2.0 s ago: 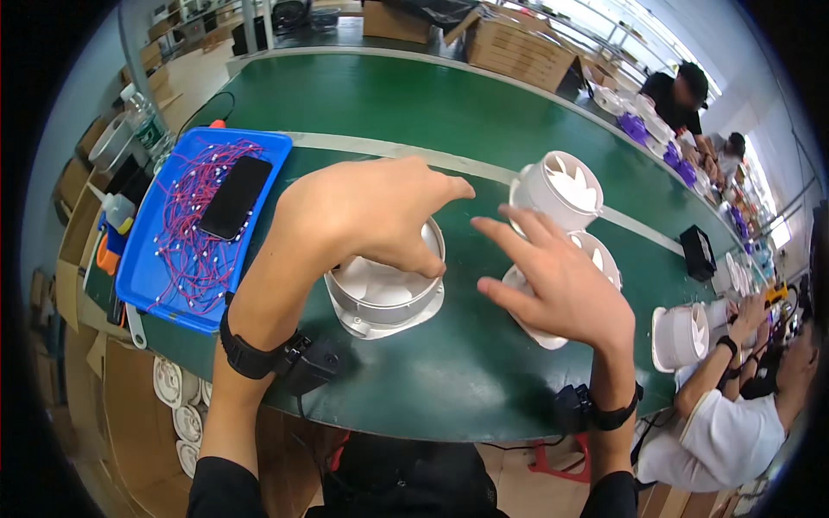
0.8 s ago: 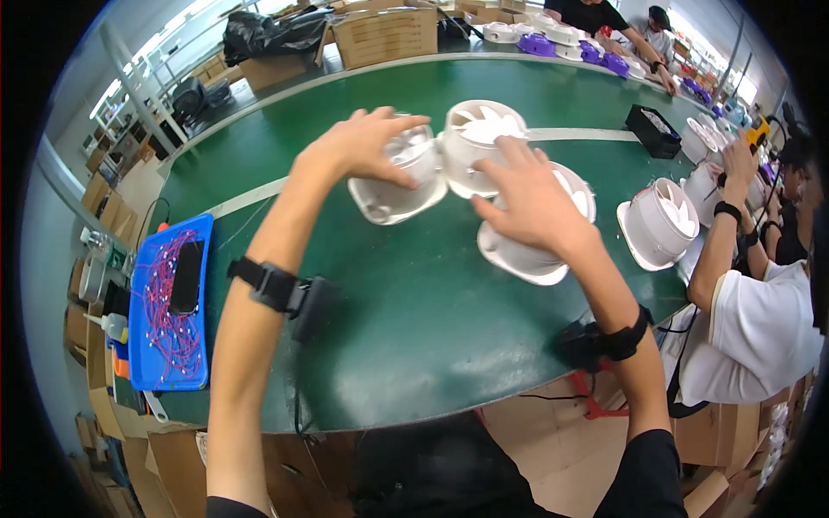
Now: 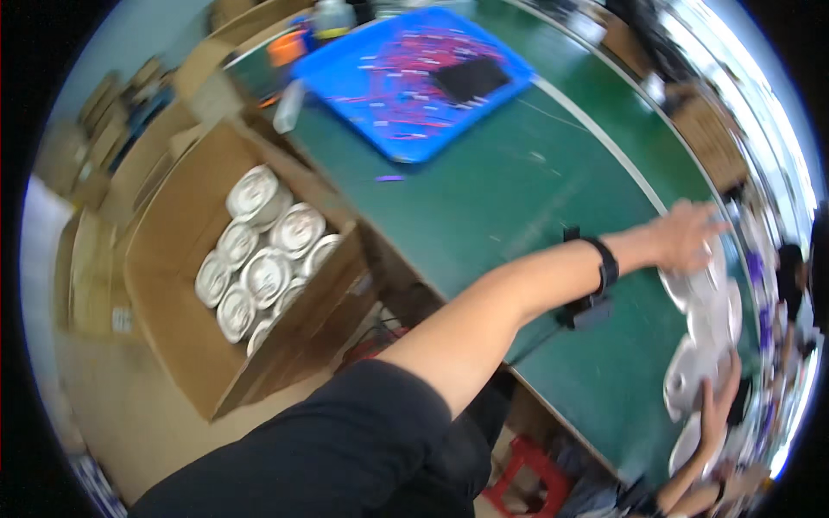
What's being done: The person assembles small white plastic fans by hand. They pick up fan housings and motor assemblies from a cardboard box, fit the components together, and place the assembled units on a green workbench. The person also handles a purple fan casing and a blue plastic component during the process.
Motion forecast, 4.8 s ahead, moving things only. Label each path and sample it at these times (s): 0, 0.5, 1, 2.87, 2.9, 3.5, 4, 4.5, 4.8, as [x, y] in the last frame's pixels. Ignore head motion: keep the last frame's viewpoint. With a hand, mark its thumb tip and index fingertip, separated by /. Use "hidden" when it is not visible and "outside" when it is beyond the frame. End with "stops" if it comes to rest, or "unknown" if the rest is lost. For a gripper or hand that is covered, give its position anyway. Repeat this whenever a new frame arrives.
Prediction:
white plastic fan housing: [259, 198] [259, 198] [259, 198] [508, 234] [538, 232] [645, 278] [655, 246] [648, 256] [638, 262]
left hand: [702, 268]/[722, 229] [642, 251]/[648, 244] [400, 214]/[412, 214] [516, 178]/[520, 169] [537, 178]/[543, 179] [621, 229]/[622, 225] [632, 209]/[629, 210] [615, 212]/[615, 213] [624, 234]/[612, 217]
right hand: [707, 379]/[733, 351] [698, 398]/[693, 398] [662, 405]/[656, 407] [698, 385]/[680, 337] [696, 386]/[678, 337] [635, 317]/[699, 284] [689, 271]/[683, 258] [685, 297]/[700, 271] [669, 302]/[698, 269]

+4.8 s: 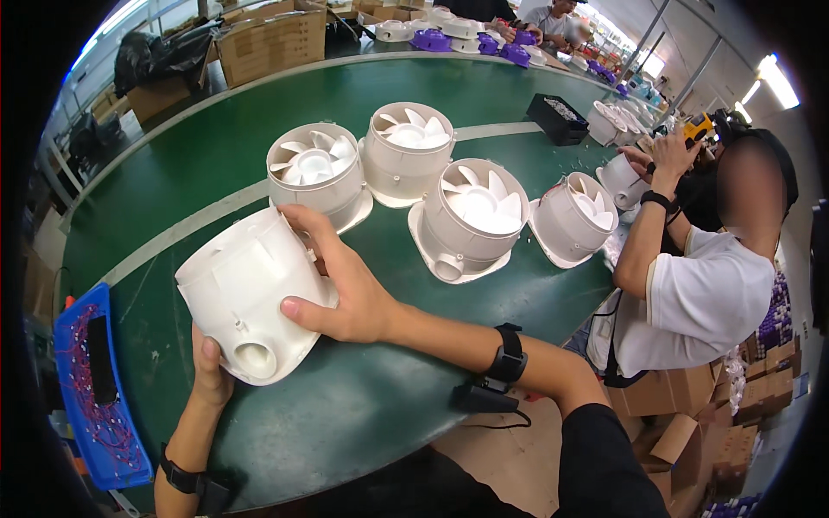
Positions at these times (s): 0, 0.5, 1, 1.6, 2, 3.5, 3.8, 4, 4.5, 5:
white plastic fan housing: [256, 295] [267, 294] [291, 293] [282, 303] [282, 300] [285, 280] [280, 265] [278, 268] [274, 255] [256, 299]
left hand: [203, 340]/[222, 284] [200, 315]/[226, 282] [244, 330]/[204, 265] [254, 354]/[211, 263] [220, 338]/[217, 266] [208, 324]/[227, 267] [184, 300]/[243, 265] [182, 301]/[245, 267] [190, 282]/[235, 266] [200, 343]/[215, 277]
right hand: [286, 309]/[287, 209] [282, 325]/[293, 191] [307, 278]/[299, 190] [297, 307]/[293, 203] [308, 260]/[290, 199] [319, 245]/[299, 212] [339, 249]/[303, 232] [339, 254]/[301, 242] [326, 236]/[286, 247] [283, 320]/[270, 219]

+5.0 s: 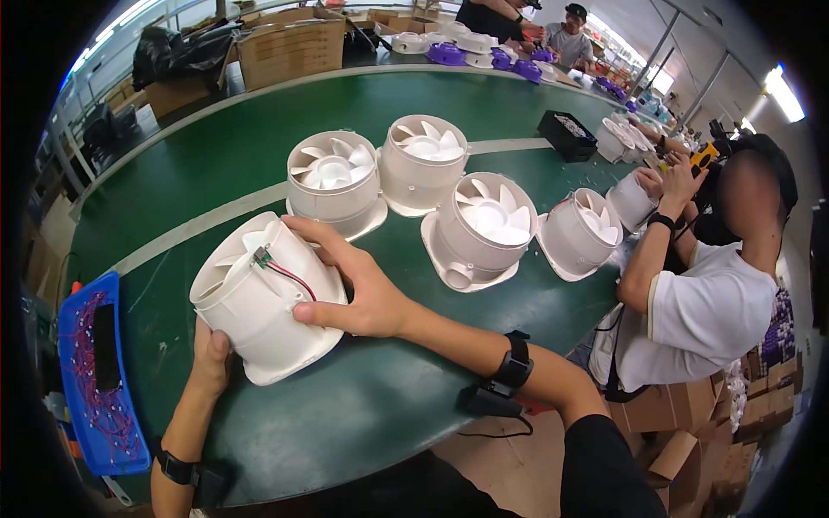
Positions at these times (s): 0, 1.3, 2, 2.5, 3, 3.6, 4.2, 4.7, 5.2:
white plastic fan housing: [269, 298] [280, 326] [287, 315] [265, 287] [261, 285] [258, 266] [240, 274] [265, 284] [289, 266]
left hand: [213, 336]/[228, 274] [216, 278]/[250, 270] [217, 299]/[256, 255] [174, 295]/[236, 266] [165, 295]/[219, 267] [255, 337]/[191, 241] [182, 315]/[224, 244] [178, 291]/[251, 252] [243, 301]/[241, 248]
right hand: [298, 318]/[289, 220] [322, 319]/[310, 221] [340, 291]/[321, 237] [317, 254]/[308, 262] [323, 239]/[306, 277] [331, 263]/[324, 271] [320, 287]/[318, 253] [313, 345]/[329, 191] [340, 276]/[348, 208]

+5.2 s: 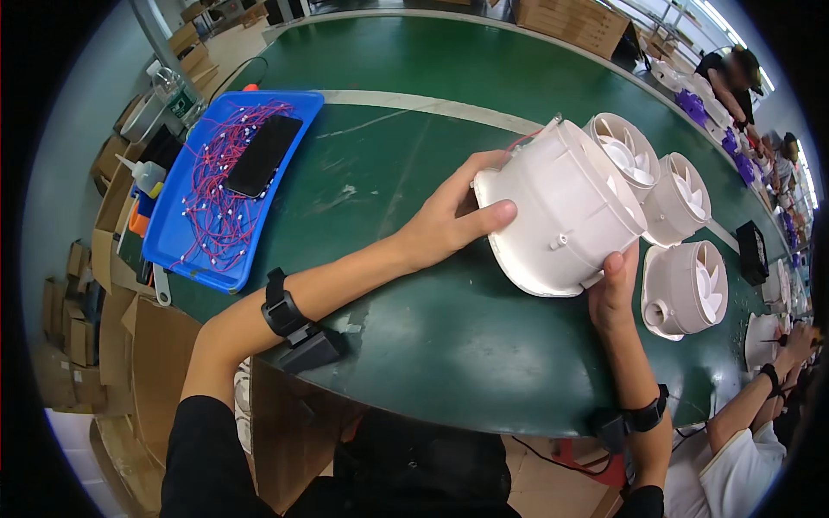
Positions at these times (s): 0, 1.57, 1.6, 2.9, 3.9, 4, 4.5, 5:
white plastic fan housing: [560, 210] [468, 124] [463, 120] [489, 180] outside outside outside outside
left hand: [513, 210]/[516, 161] [406, 126]/[435, 117] [395, 120]/[431, 115] [485, 203]/[452, 137] outside outside [601, 28]/outside outside
right hand: [616, 255]/[612, 196] [546, 141]/[592, 75] [547, 136]/[598, 77] [536, 162]/[573, 124] outside outside [632, 22]/[680, 1] [675, 47]/[610, 30]

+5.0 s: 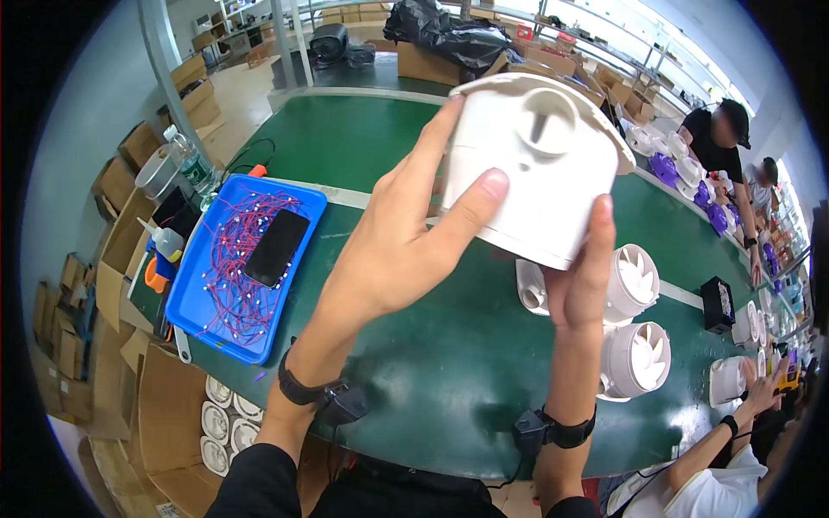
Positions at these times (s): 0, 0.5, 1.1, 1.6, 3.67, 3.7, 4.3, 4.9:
white plastic fan housing: [534, 168] [528, 176] [520, 184] [532, 218] [452, 325] [445, 319] [440, 349] [574, 360]
left hand: [504, 183]/[468, 112] [465, 179]/[449, 139] [429, 147]/[423, 133] [458, 142]/[459, 130] [456, 299]/[499, 249] [448, 282]/[491, 244] [395, 308]/[397, 289] [470, 396]/[482, 365]
right hand: [610, 197]/[563, 168] [609, 187]/[540, 185] [608, 198]/[542, 185] [624, 236]/[573, 152] [466, 331]/[471, 267] [460, 325]/[467, 264] [451, 365]/[447, 304] [443, 432]/[446, 383]

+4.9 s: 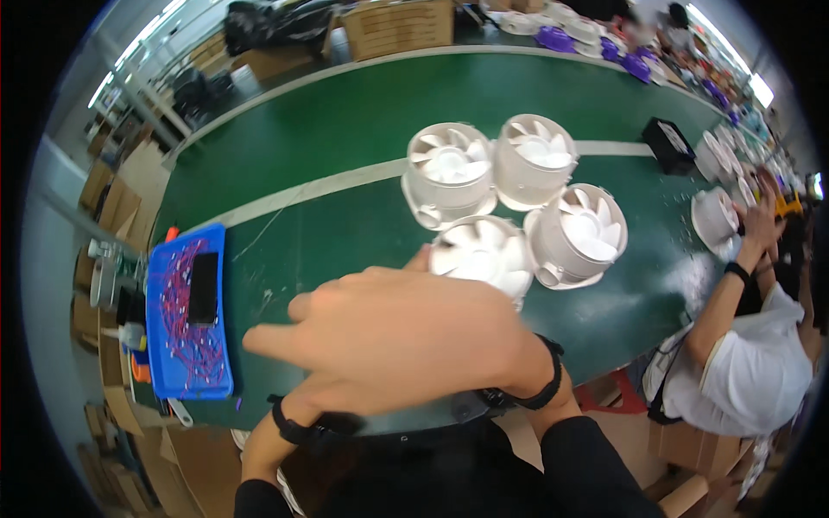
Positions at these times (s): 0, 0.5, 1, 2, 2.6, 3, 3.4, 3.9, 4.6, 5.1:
white plastic fan housing: [479, 265] [468, 277] [462, 286] stops
white plastic fan housing: hidden [292, 511] [292, 511] [292, 511] [312, 504] [323, 505] [302, 506] [206, 475] [257, 328] [257, 328]
left hand: [399, 346]/[401, 309] [480, 364]/[480, 334] [253, 459]/[253, 452] [334, 492]/[324, 487] [335, 492]/[322, 481] [331, 494]/[325, 488] [303, 499]/[300, 481] [192, 450]/[194, 408] [185, 424]/[204, 419] [322, 479]/[330, 486]
right hand: [330, 399]/[313, 349] [340, 362]/[279, 293] [324, 275]/[342, 276] [313, 305]/[292, 275] [328, 299]/[298, 263] [332, 288]/[300, 256] [312, 313]/[284, 275] [315, 318]/[284, 277] [358, 282]/[306, 229] [318, 300]/[299, 255]

